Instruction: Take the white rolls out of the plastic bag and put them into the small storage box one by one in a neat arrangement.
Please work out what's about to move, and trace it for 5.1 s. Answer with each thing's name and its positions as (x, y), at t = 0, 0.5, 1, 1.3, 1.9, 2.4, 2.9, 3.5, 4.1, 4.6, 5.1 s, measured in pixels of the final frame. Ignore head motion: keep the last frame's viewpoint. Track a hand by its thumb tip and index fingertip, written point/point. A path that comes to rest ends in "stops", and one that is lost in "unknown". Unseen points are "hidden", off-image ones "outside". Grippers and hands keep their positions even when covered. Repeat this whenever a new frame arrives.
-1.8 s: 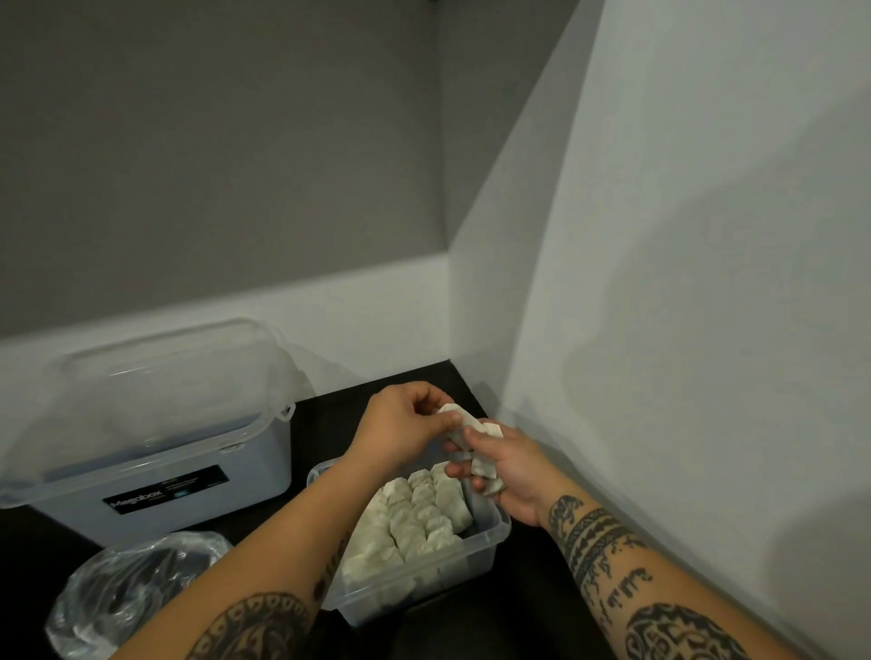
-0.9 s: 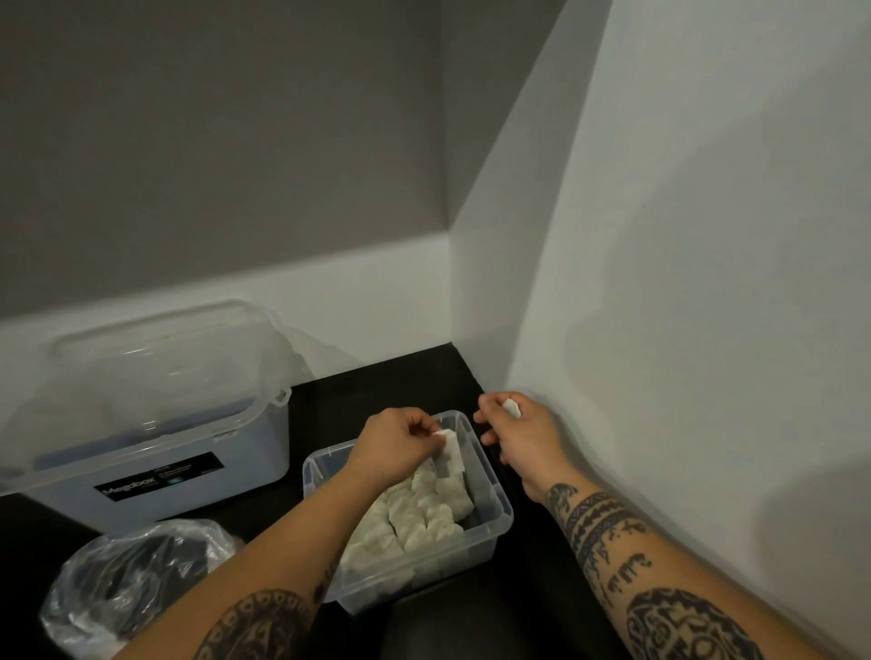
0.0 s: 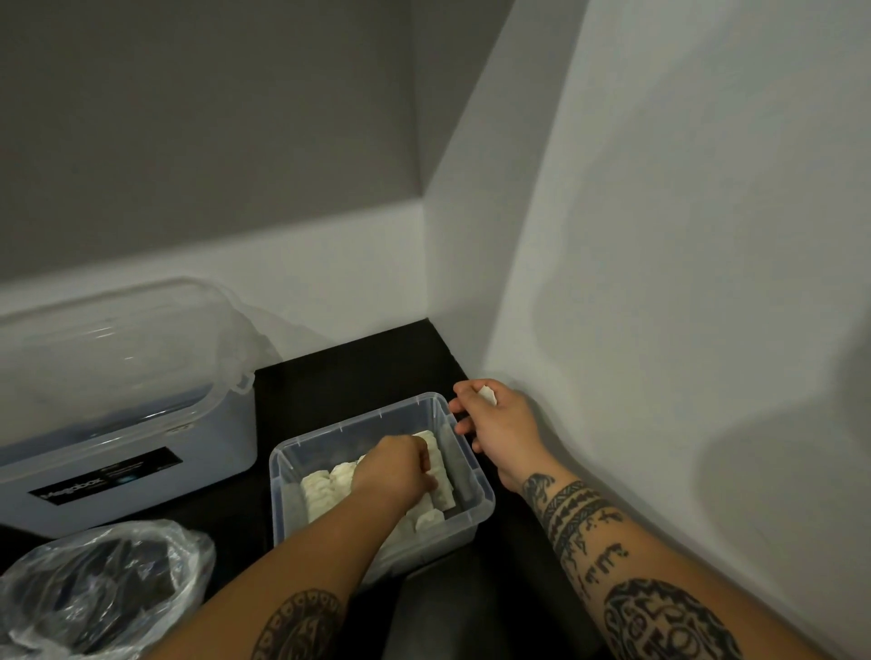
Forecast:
white roll: (487, 396) (463, 401) (440, 381) (443, 376) (426, 420) (443, 483) (439, 490) hidden hidden hidden hidden
white roll: hidden (471, 432) (467, 440) hidden hidden hidden hidden (466, 414) (439, 408) (431, 450) (443, 488)
left hand: (432, 477)/(426, 471) (434, 364)/(435, 358) (430, 366)/(431, 371) (434, 357)/(438, 357) (415, 401)/(415, 401) (434, 466)/(435, 464) (430, 473)/(431, 472) (458, 393)/(460, 376) (446, 386)/(442, 380) (428, 432)/(423, 431) (439, 473)/(435, 471)
right hand: (461, 384)/(455, 384) (478, 347)/(423, 380) (434, 381)/(421, 392) (439, 372)/(437, 382) (452, 397)/(447, 398) (461, 400)/(453, 401) (463, 399)/(455, 394) (506, 337)/(424, 369) (444, 395)/(436, 403) (460, 416)/(455, 412) (457, 427)/(454, 415)

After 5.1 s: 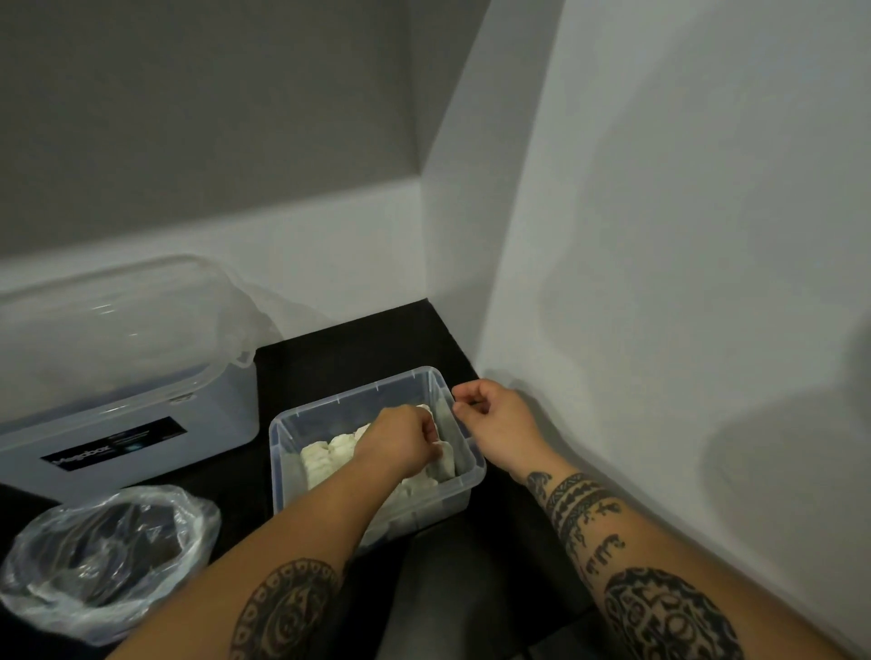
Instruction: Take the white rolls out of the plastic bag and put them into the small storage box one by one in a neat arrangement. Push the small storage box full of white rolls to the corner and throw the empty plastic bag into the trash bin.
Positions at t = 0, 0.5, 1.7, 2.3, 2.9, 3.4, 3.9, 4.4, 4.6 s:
small clear storage box: (377, 459) (377, 459) (364, 482) (366, 393) (354, 323) (357, 322) (370, 320) stops
clear plastic bag: (110, 561) (110, 561) (110, 561) (110, 561) (110, 561) (110, 561) (110, 561) (120, 560) (89, 581)
left hand: (437, 446)/(433, 444) (439, 469)/(428, 460) (307, 510)/(266, 450) (321, 441)/(285, 398) (312, 351)/(288, 321) (309, 350)/(274, 325) (292, 378)/(291, 366) outside/(1, 534) (29, 578)/(18, 554)
right hand: (455, 400)/(452, 388) (454, 400)/(450, 391) (466, 447)/(472, 417) (446, 369)/(450, 352) (407, 294)/(412, 286) (411, 297)/(417, 289) (403, 333)/(403, 335) (155, 551)/(198, 510) (118, 596)/(153, 538)

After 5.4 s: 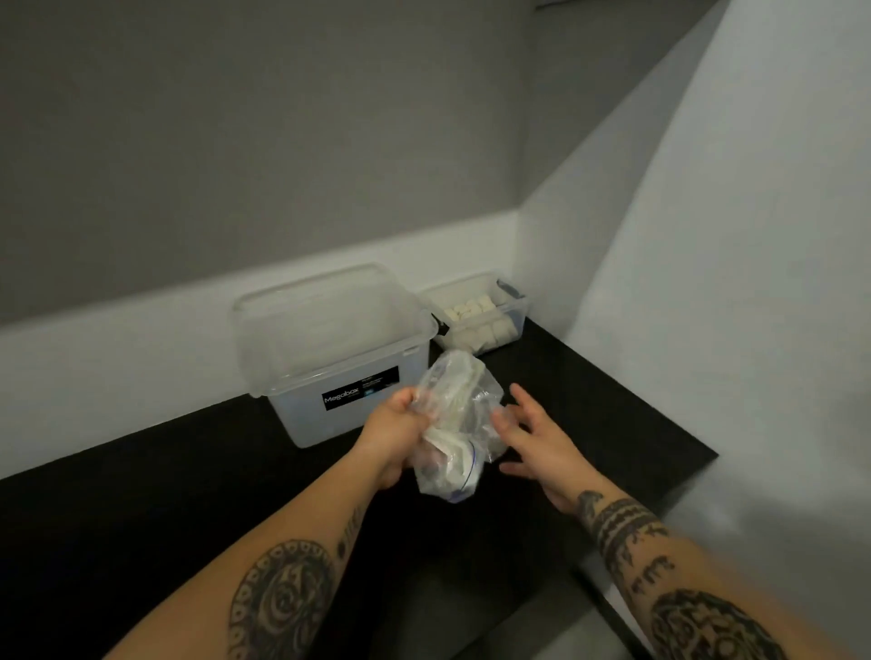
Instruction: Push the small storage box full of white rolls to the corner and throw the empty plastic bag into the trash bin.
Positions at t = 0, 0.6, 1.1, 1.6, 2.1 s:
clear plastic bag: (455, 425) (681, 516) outside outside outside
left hand: (433, 419)/(437, 405) (677, 479)/(668, 489) outside outside outside
right hand: (492, 410)/(505, 387) (683, 502)/(688, 484) outside outside outside

